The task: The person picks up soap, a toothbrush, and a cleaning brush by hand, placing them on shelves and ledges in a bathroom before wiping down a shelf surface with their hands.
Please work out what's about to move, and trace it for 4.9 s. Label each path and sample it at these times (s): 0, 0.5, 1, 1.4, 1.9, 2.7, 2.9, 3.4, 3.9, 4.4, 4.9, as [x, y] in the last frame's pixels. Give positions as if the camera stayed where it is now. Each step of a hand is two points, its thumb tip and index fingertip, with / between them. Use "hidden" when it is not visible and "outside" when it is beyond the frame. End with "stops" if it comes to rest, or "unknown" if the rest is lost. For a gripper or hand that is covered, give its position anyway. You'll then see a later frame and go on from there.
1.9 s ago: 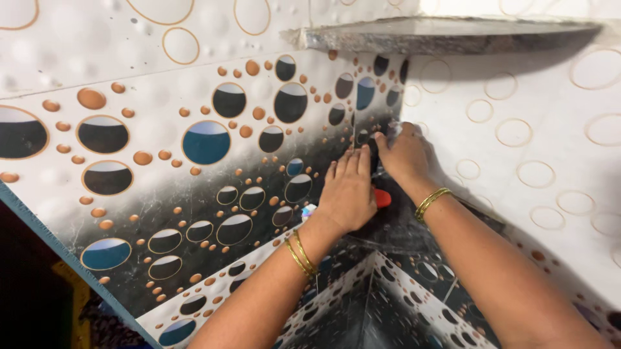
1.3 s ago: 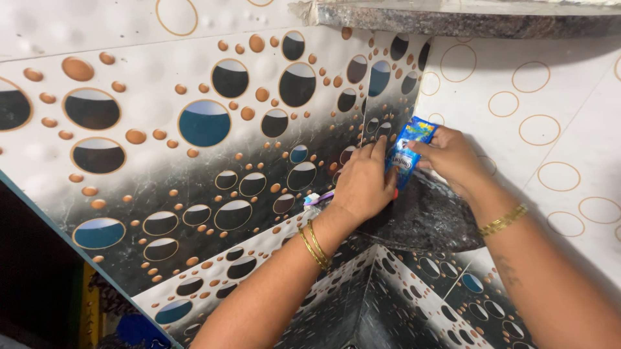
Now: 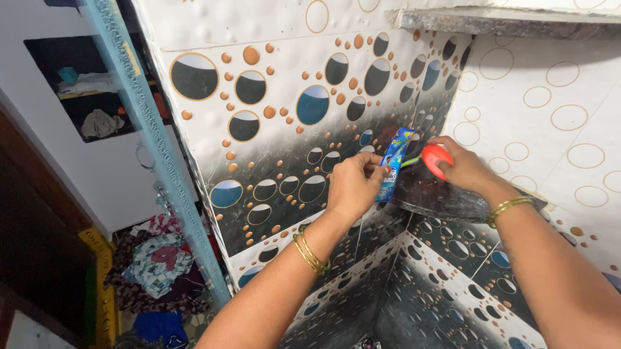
blue sachet: [394, 164] [463, 196] outside hidden hidden hidden hidden hidden hidden hidden hidden
red soap bar: [437, 160] [497, 210] outside hidden hidden hidden hidden hidden hidden hidden hidden
left hand: [385, 170]/[381, 164] [451, 196]/[450, 192] [606, 305]/[604, 298] outside unknown
right hand: [437, 164]/[432, 140] [506, 213]/[499, 193] outside unknown

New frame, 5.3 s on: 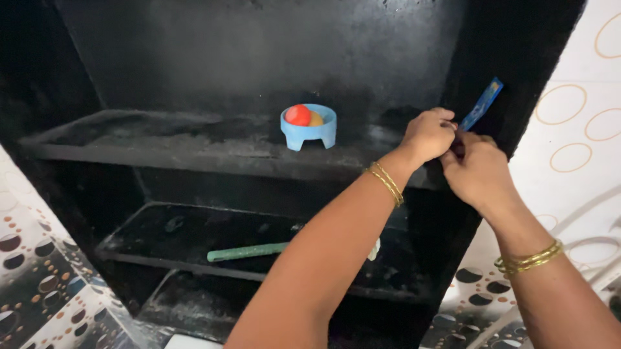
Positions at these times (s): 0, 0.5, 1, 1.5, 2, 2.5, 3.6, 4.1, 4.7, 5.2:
blue sachet: [477, 111] [453, 122] hidden hidden hidden hidden hidden hidden hidden hidden
left hand: [448, 123]/[451, 113] [342, 163]/[333, 127] outside unknown
right hand: [444, 154]/[455, 137] [357, 172]/[380, 124] [32, 280]/[55, 190] unknown

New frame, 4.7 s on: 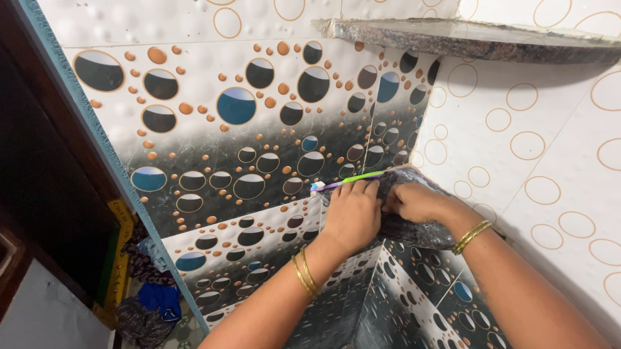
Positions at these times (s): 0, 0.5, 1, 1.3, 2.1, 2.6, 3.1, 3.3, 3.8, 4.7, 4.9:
green and purple toothbrush: [361, 176] [361, 176] [361, 176] [361, 176] [361, 176] [361, 176] [361, 176] [361, 176] [346, 189] [469, 294] outside
tiny metal pin: hidden [398, 178] [450, 129] [477, 99] [471, 31] [460, 38] [452, 60] hidden hidden hidden hidden
left hand: [376, 206]/[373, 185] [388, 173]/[394, 179] [443, 125]/[445, 124] [468, 96]/[468, 90] [460, 37]/[458, 21] [450, 31]/[454, 18] [442, 57]/[445, 45] [382, 119]/[383, 109] [309, 197]/[308, 191] [446, 288]/[448, 279] outside
right hand: [394, 207]/[391, 207] [401, 186]/[404, 177] [455, 142]/[457, 131] [482, 109]/[491, 99] [483, 36]/[483, 27] [474, 46]/[470, 39] [457, 72]/[461, 62] [405, 136]/[404, 128] [350, 192]/[351, 185] [464, 299]/[469, 292] outside

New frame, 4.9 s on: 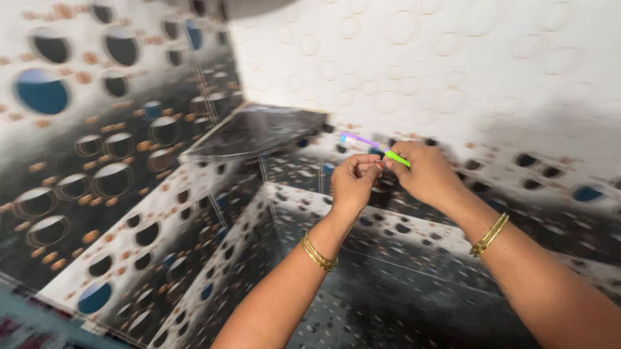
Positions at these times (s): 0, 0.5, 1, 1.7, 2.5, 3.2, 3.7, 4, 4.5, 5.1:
green and purple toothbrush: [393, 156] outside hidden hidden hidden hidden hidden hidden hidden hidden
left hand: [380, 165]/[379, 159] [596, 227]/[597, 221] outside unknown
right hand: [388, 164]/[391, 159] outside unknown

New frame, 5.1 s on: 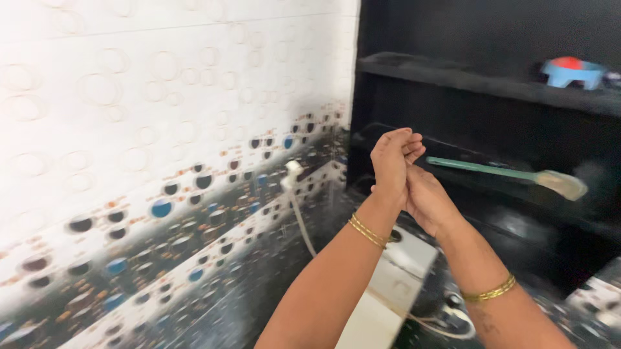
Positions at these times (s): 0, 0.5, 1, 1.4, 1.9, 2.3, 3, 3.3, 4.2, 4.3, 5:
left hand: [403, 134]/[407, 131] [143, 143]/[150, 137] outside unknown
right hand: [403, 162]/[383, 169] [167, 255]/[155, 246] outside unknown

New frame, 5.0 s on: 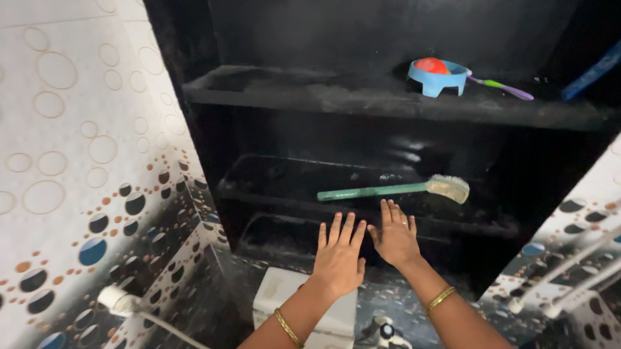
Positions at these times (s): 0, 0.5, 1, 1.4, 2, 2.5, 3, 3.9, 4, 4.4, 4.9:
green-handled cleaning brush: [394, 190] [394, 190] [404, 212] [398, 233] [304, 272] outside outside outside outside outside outside
white hand sprayer with hose: [120, 302] [120, 302] [120, 302] [120, 302] [120, 302] [120, 302] [101, 307] outside outside outside outside
left hand: [362, 262]/[363, 222] [365, 259]/[361, 219] [397, 268]/[372, 235] [383, 239]/[375, 227] [307, 279]/[293, 264] outside/[92, 342] outside outside outside outside outside
right hand: [371, 228]/[387, 200] [401, 199]/[406, 179] [413, 216]/[407, 205] [414, 240]/[410, 227] [319, 287]/[317, 277] [158, 330]/[151, 310] [88, 326]/[95, 301] outside outside outside outside

